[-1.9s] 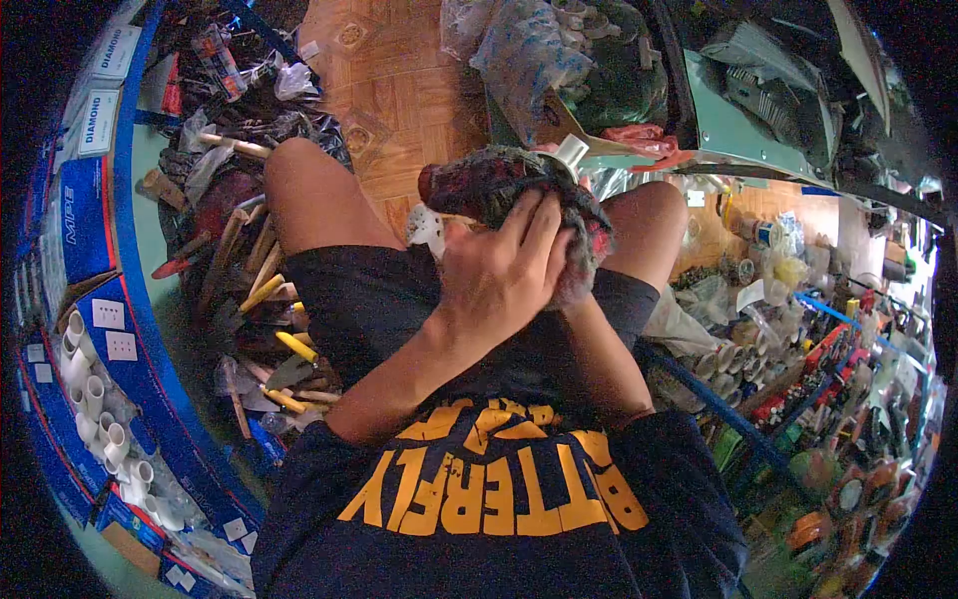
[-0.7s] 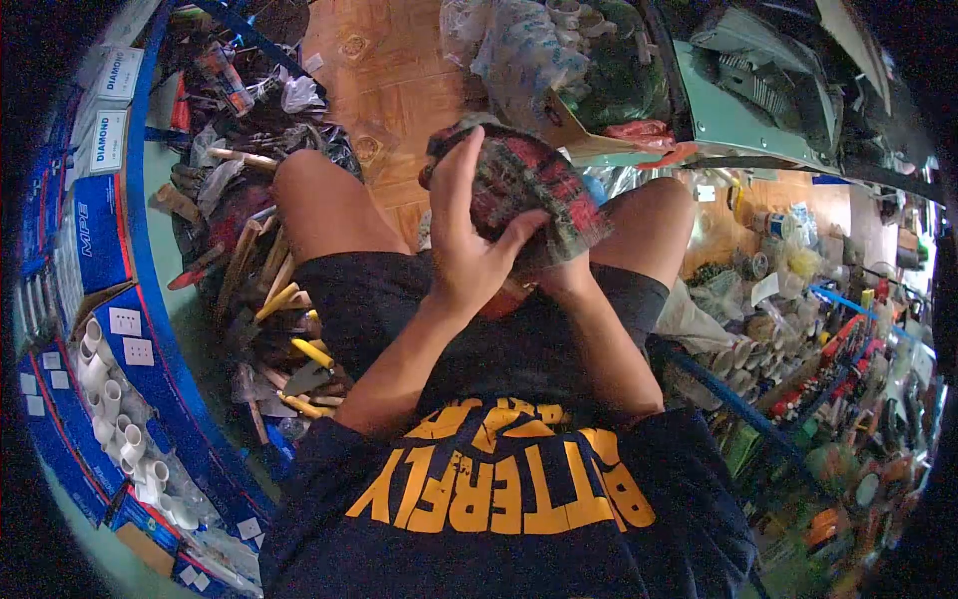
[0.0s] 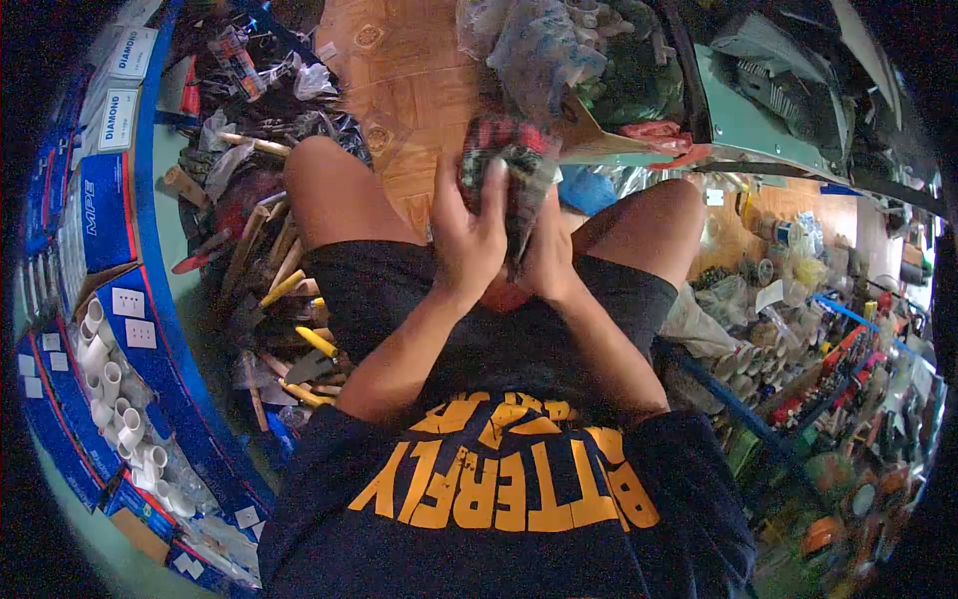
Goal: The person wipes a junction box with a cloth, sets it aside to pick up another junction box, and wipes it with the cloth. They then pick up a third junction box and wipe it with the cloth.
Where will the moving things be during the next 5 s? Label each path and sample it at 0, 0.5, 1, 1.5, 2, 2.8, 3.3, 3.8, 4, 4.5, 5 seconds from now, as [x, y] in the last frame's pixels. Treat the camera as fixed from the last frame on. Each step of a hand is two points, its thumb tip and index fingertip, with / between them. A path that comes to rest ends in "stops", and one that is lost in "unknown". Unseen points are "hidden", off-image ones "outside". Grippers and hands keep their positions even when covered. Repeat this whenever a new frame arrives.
red and green patterned cloth: [515, 168] [496, 195] [533, 227] [458, 188] [509, 221] [531, 239] [511, 241] [504, 236] [510, 230] [513, 215] [496, 248]
white one-spout round junction box: hidden [533, 195] [532, 192] [530, 190] [552, 176] [565, 178] [549, 187] [537, 188] [538, 183] [528, 179] [509, 182]
left hand: [497, 164]/[484, 151] [533, 208]/[504, 152] [500, 205]/[500, 171] [452, 166]/[458, 159] [527, 199]/[503, 184] [538, 213]/[516, 206] [538, 211]/[529, 200] [511, 178]/[507, 186] [527, 189]/[519, 192] [551, 196]/[526, 173] [522, 181]/[500, 159]
right hand: [539, 193]/[512, 159] [557, 166]/[519, 161] [522, 204]/[499, 182] [586, 167]/[524, 155] [600, 159]/[548, 148] [613, 177]/[575, 159] [599, 187]/[559, 167] [586, 183]/[543, 168] [582, 181]/[547, 170] [576, 172]/[531, 163] [581, 169]/[505, 166]

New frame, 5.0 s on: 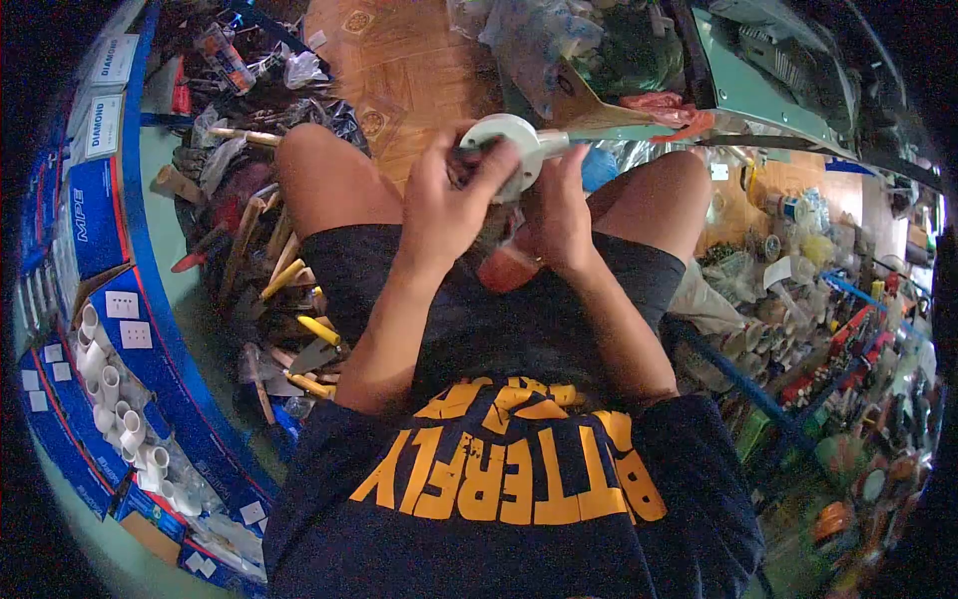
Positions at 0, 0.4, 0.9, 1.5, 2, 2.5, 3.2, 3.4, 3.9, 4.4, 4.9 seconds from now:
red and green patterned cloth: [491, 222] [472, 168] [489, 198] [449, 184] [458, 218] [488, 197] [469, 198] [473, 203] [462, 175] [460, 201] [475, 216]
white one-spout round junction box: [503, 153] [484, 141] [531, 130] [523, 149] [525, 152] [516, 160] [503, 171] [499, 175] [497, 178] [496, 180] [505, 174]
left hand: [516, 149]/[492, 128] [519, 162]/[482, 125] [464, 153]/[476, 124] [466, 149]/[455, 151] [430, 140]/[448, 157] [487, 160]/[429, 102] [475, 182]/[453, 133] [480, 184]/[449, 126] [467, 176]/[433, 117] [420, 189]/[410, 149] [466, 183]/[453, 179]
right hand: [579, 136]/[498, 137] [524, 142]/[503, 143] [521, 175]/[535, 131] [509, 198]/[514, 153] [557, 133]/[529, 124] [522, 149]/[499, 139] [494, 174]/[489, 159] [507, 159]/[494, 147] [509, 152]/[492, 146] [475, 199]/[480, 157] [490, 177]/[493, 147]

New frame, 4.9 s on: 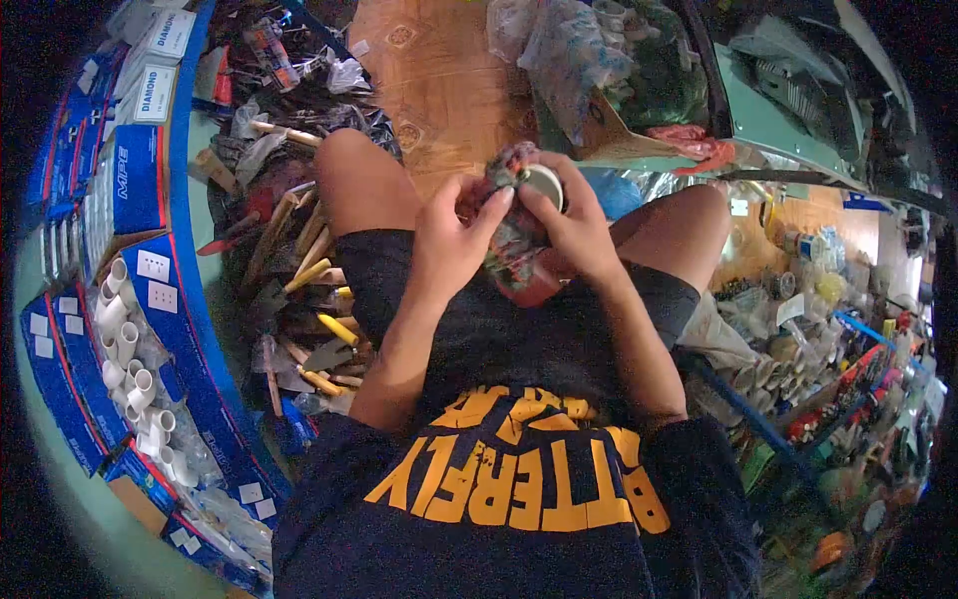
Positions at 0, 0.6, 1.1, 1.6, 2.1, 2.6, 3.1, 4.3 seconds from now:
red and green patterned cloth: [509, 225] [466, 186] [478, 190] [499, 190] [507, 153] [527, 168] [524, 178] [521, 183]
white one-spout round junction box: [539, 189] [558, 183] [529, 187] [548, 212] [548, 196] [552, 193] stops
left hand: [503, 193]/[491, 189] [437, 173]/[432, 180] [459, 163]/[464, 190] [471, 170]/[462, 184] [487, 167]/[478, 165] [555, 216]/[540, 187] [535, 234]/[529, 213] [539, 219]/[537, 205]
right hand: [525, 190]/[529, 164] [564, 162]/[551, 155] [504, 221]/[505, 177] [535, 199]/[524, 185] [560, 167]/[540, 161] [570, 164]/[545, 152] [565, 165]/[545, 154] [576, 165]/[557, 155]

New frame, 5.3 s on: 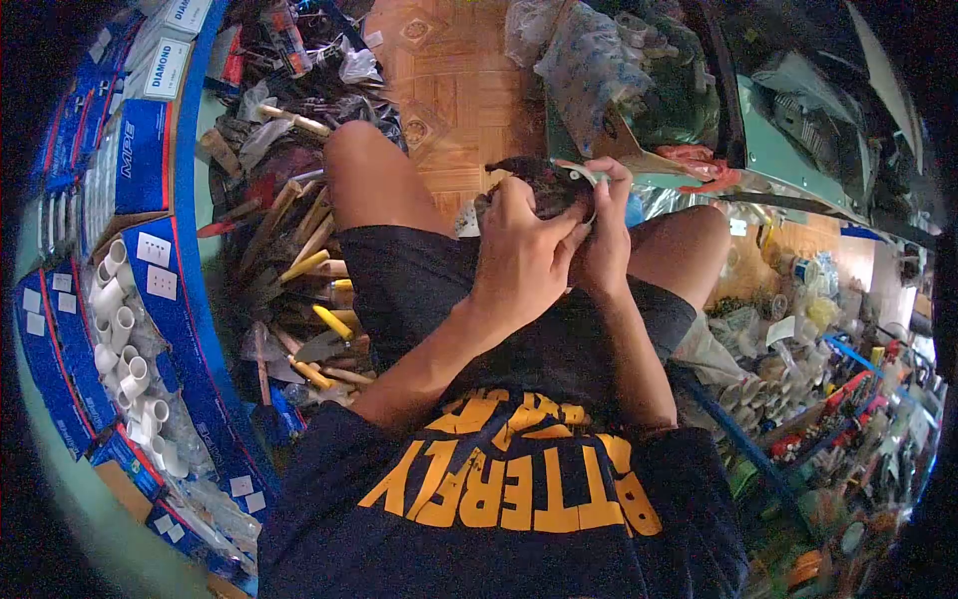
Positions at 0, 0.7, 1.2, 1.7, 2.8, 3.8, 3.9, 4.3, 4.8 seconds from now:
red and green patterned cloth: [542, 186] [490, 221] [561, 190] [559, 204] [552, 259] [552, 196] [552, 214] [550, 212] [533, 219]
white one-spout round junction box: [575, 189] [602, 194] [602, 199] [591, 192] [594, 197] [582, 192] [581, 191] [574, 197] [559, 212]
left hand: [571, 231]/[582, 202] [460, 174]/[487, 194] [576, 240]/[578, 203] [583, 244]/[588, 212] [548, 233]/[541, 238] [570, 231]/[573, 201] [571, 236]/[575, 209] [557, 221]/[562, 199] [547, 231]/[544, 219]
right hand: [603, 179]/[590, 163] [648, 165]/[608, 152] [636, 168]/[590, 177] [623, 169]/[575, 188] [628, 181]/[615, 162] [620, 173]/[575, 156] [615, 175]/[573, 157] [608, 175]/[565, 165] [587, 183]/[546, 178]

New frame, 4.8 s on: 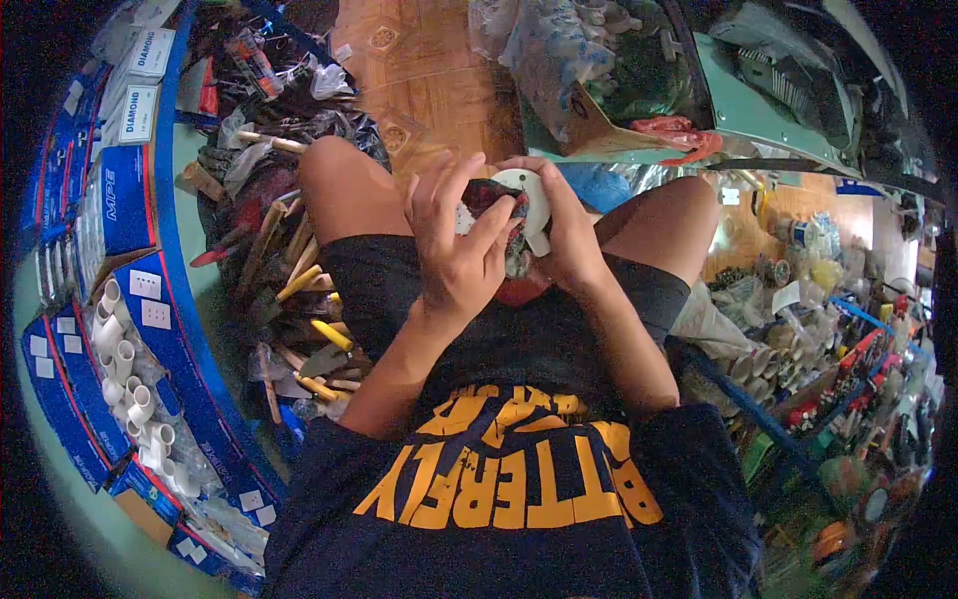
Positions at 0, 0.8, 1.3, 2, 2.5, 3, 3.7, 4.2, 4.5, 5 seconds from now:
red and green patterned cloth: [494, 210] [509, 190] [517, 184] [456, 187] [525, 189] [531, 217] [460, 251] [430, 219] [409, 197] [370, 158]
white one-spout round junction box: [524, 199] [525, 231] hidden hidden [529, 232] [410, 274] [185, 377] [211, 557] [206, 527] hidden
left hand: [511, 220]/[504, 208] [509, 196]/[499, 171] [551, 182]/[502, 172] [571, 233]/[584, 195] [514, 202]/[521, 138] [528, 222]/[508, 203] [369, 173]/[364, 163] [267, 325]/[259, 321] [261, 383]/[253, 382] [385, 167]/[367, 152]
right hand: [548, 166]/[508, 166] [545, 164]/[496, 168] [537, 178]/[481, 172] [524, 218]/[501, 190] [535, 171]/[491, 170] [495, 229]/[475, 223] [222, 433]/[162, 325] [230, 556]/[202, 563] [223, 526]/[207, 528] [396, 221]/[396, 180]

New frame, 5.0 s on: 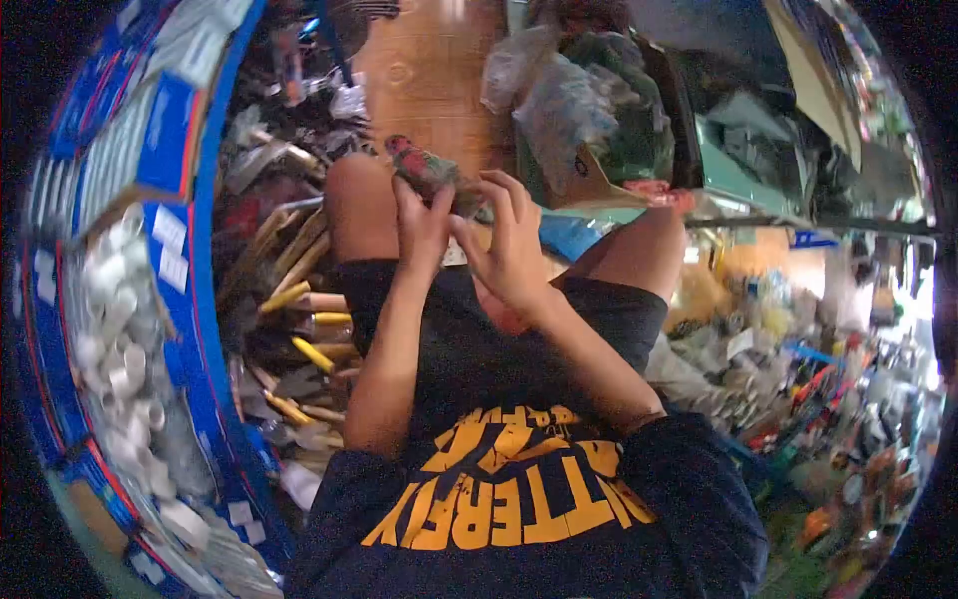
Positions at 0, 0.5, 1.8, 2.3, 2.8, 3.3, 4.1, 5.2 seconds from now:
red and green patterned cloth: [428, 172] [539, 193] [471, 205] [467, 216] [457, 211] [461, 224] [491, 236] [499, 259]
white three-spout round junction box: hidden hidden [604, 74] [602, 75] [574, 96] [523, 205] [582, 198] [602, 205]
left hand: [442, 183]/[425, 167] [477, 158]/[460, 163] [459, 230]/[460, 208] [455, 237]/[461, 213] [448, 220]/[459, 200] [465, 197]/[479, 184] [470, 201]/[495, 191] [478, 207]/[505, 212]
right hand: [456, 229]/[469, 192] [582, 170]/[584, 169] [634, 91]/[641, 91] [601, 76]/[612, 78] [592, 129]/[591, 112] [558, 237]/[552, 212] [610, 199]/[568, 180] [631, 208]/[600, 186]

